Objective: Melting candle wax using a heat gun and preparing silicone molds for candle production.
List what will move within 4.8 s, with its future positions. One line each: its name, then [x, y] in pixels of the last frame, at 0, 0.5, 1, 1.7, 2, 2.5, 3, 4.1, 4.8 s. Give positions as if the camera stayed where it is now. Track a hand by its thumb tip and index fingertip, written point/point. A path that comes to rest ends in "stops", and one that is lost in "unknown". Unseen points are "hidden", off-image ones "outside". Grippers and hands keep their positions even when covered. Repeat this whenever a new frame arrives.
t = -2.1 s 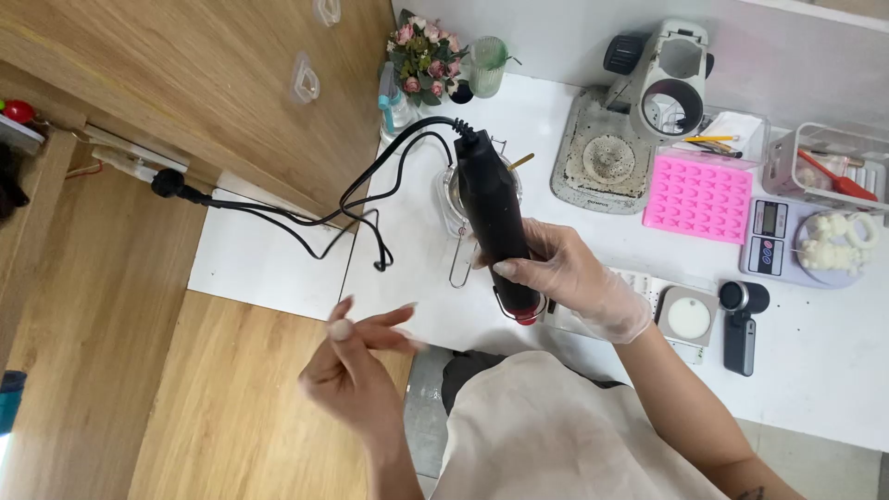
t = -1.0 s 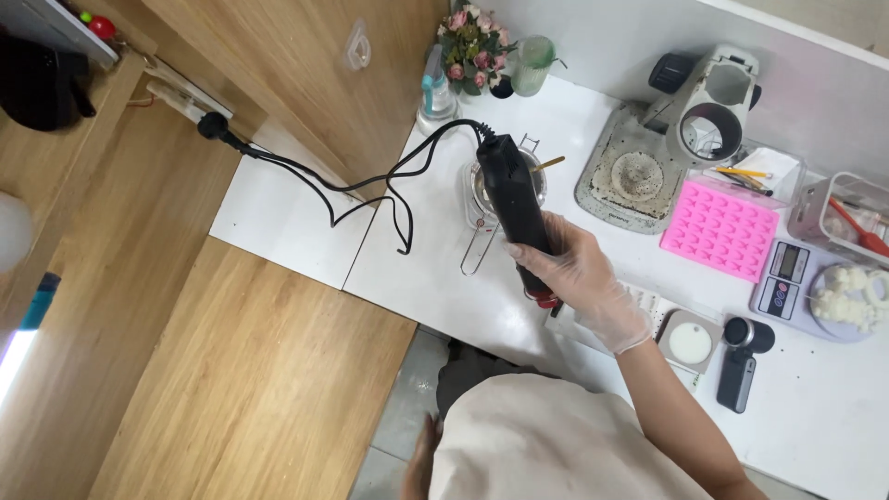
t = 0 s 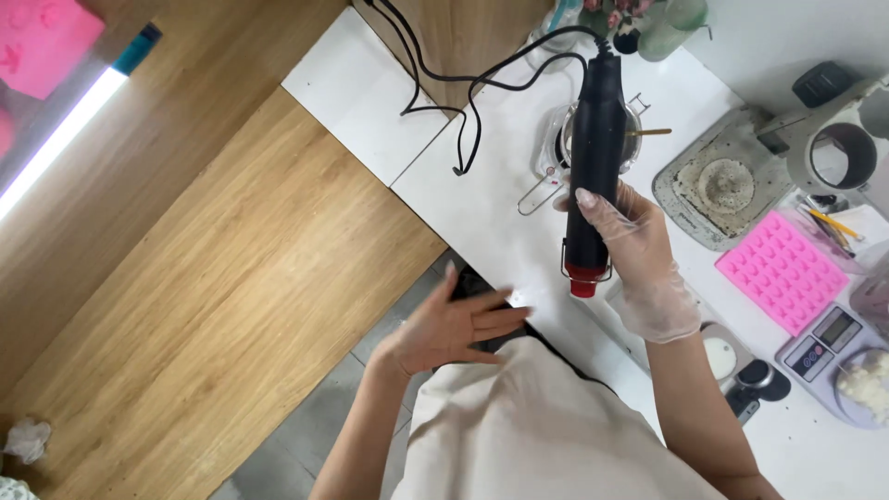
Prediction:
black heat gun with red nozzle: [594, 169] [594, 183] [530, 179] [538, 102] [602, 36] outside outside outside outside
long gold spoon: [636, 133] [636, 133] [636, 133] [636, 133] [636, 133] [636, 133] [629, 121] [631, 114] [636, 110]
left hand: [447, 264]/[512, 290] [456, 276]/[493, 248] [456, 255]/[456, 229] [518, 56]/[533, 78] outside/[605, 3] outside outside outside outside
right hand: [567, 192]/[571, 195] [557, 199]/[568, 200] [521, 220]/[560, 179] [591, 199]/[659, 161] [664, 216]/[690, 205] [695, 104]/[697, 110] [673, 112]/[674, 118] stops

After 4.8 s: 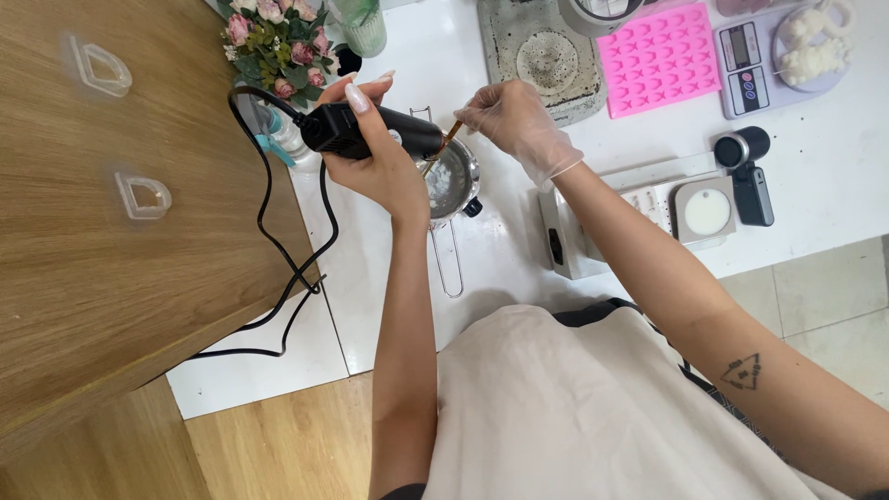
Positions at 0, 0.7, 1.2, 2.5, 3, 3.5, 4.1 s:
black heat gun with red nozzle: [374, 132] [371, 133] [321, 143] [372, 119] [361, 139] [373, 148] [375, 158]
long gold spoon: [439, 153] [438, 154] [439, 156] [361, 270] stops
left hand: [357, 95]/[346, 80] [355, 99]/[347, 83] [290, 108]/[297, 99] [302, 248]/[330, 207] [406, 293]/[405, 280] [448, 273]/[459, 273] [450, 273]/[453, 272]
right hand: [462, 119]/[468, 125] [461, 119]/[467, 123] [465, 119]/[471, 124] [356, 169]/[360, 134] [349, 186]/[351, 147] [359, 194]/[359, 160] [361, 204]/[360, 165]

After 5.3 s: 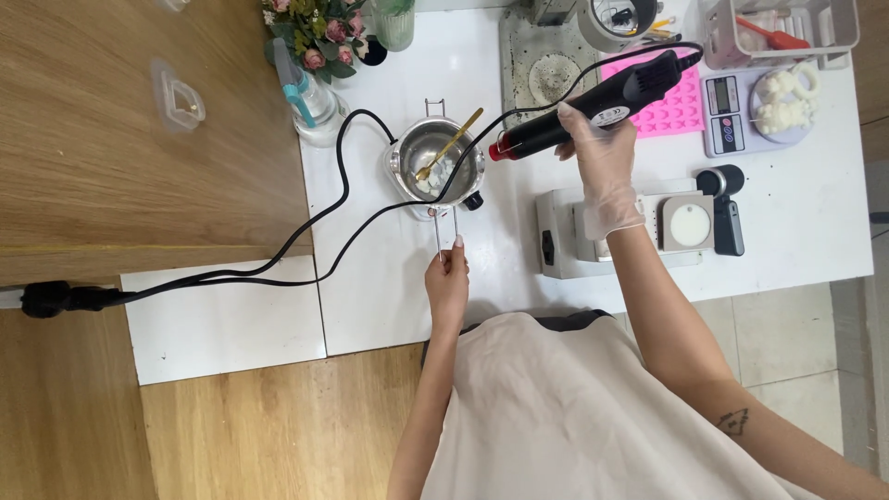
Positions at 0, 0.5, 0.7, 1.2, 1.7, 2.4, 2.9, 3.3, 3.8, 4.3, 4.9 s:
right hand: [561, 109]/[569, 115] [571, 111]/[582, 124] [572, 113]/[586, 129] [569, 115]/[583, 132] [566, 116]/[581, 134] [571, 116]/[581, 132] [573, 115]/[582, 132] [576, 115]/[588, 129] [574, 110]/[583, 126] [581, 114]/[588, 131] [580, 115]/[590, 132]

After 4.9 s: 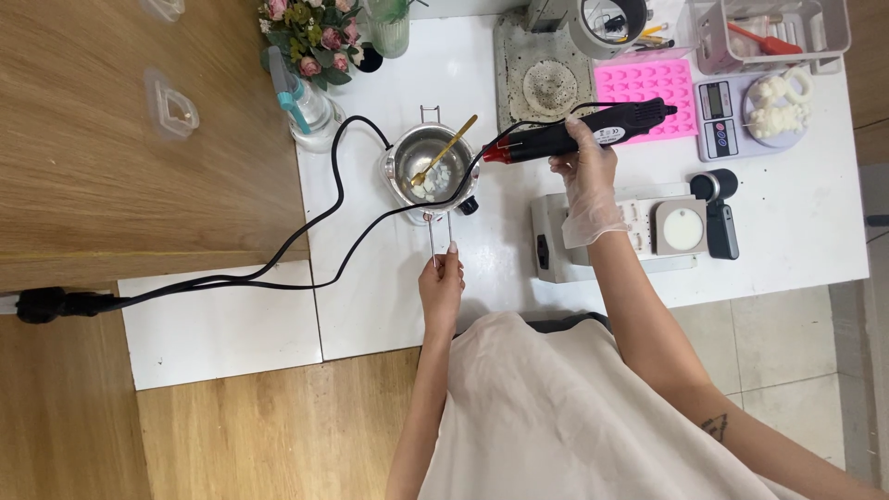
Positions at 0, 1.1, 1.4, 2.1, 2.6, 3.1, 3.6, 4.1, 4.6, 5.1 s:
right hand: [570, 120]/[580, 137] [566, 121]/[575, 137] [565, 127]/[576, 144] [566, 128]/[577, 145] [565, 128]/[575, 144] [565, 128]/[577, 146] [565, 129]/[576, 145] [564, 128]/[575, 144] [561, 123]/[571, 140] [560, 141]/[574, 154]

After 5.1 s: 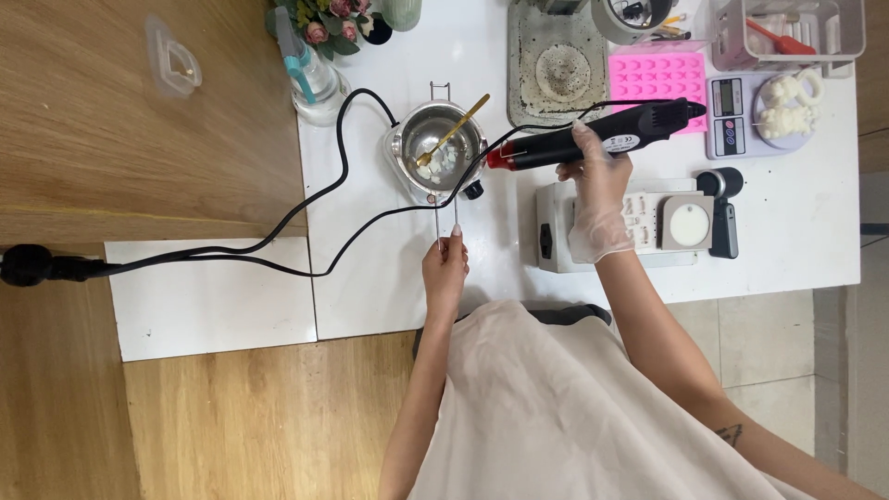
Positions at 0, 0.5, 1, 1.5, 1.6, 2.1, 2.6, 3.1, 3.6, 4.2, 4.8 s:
black heat gun with red nozzle: [589, 136] [585, 142] [586, 145] [578, 151] [577, 152] [575, 157] [571, 168] [570, 171] [562, 182] [552, 188] [544, 190]
right hand: [575, 127]/[587, 142] [567, 131]/[578, 145] [562, 133]/[575, 145] [545, 139]/[562, 148] [545, 140]/[562, 149] [544, 145]/[561, 146] [534, 153]/[554, 145] [534, 160]/[555, 150] [523, 170]/[555, 152] [508, 179]/[539, 161] [498, 188]/[526, 170]

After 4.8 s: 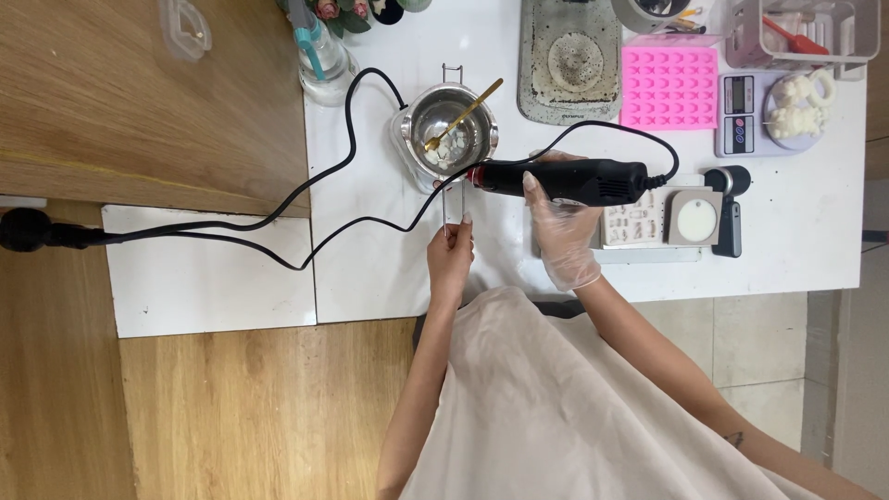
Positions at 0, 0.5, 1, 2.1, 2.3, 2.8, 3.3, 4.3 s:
black heat gun with red nozzle: [560, 181] [556, 180] [547, 184] [535, 184] [535, 183] [532, 181] [580, 151] [514, 68]
right hand: [512, 176]/[543, 160] [509, 177]/[541, 160] [508, 177]/[540, 160] [502, 179]/[528, 159] [500, 177]/[524, 158] [497, 173]/[522, 155] [530, 148]/[564, 132] [477, 97]/[498, 86]

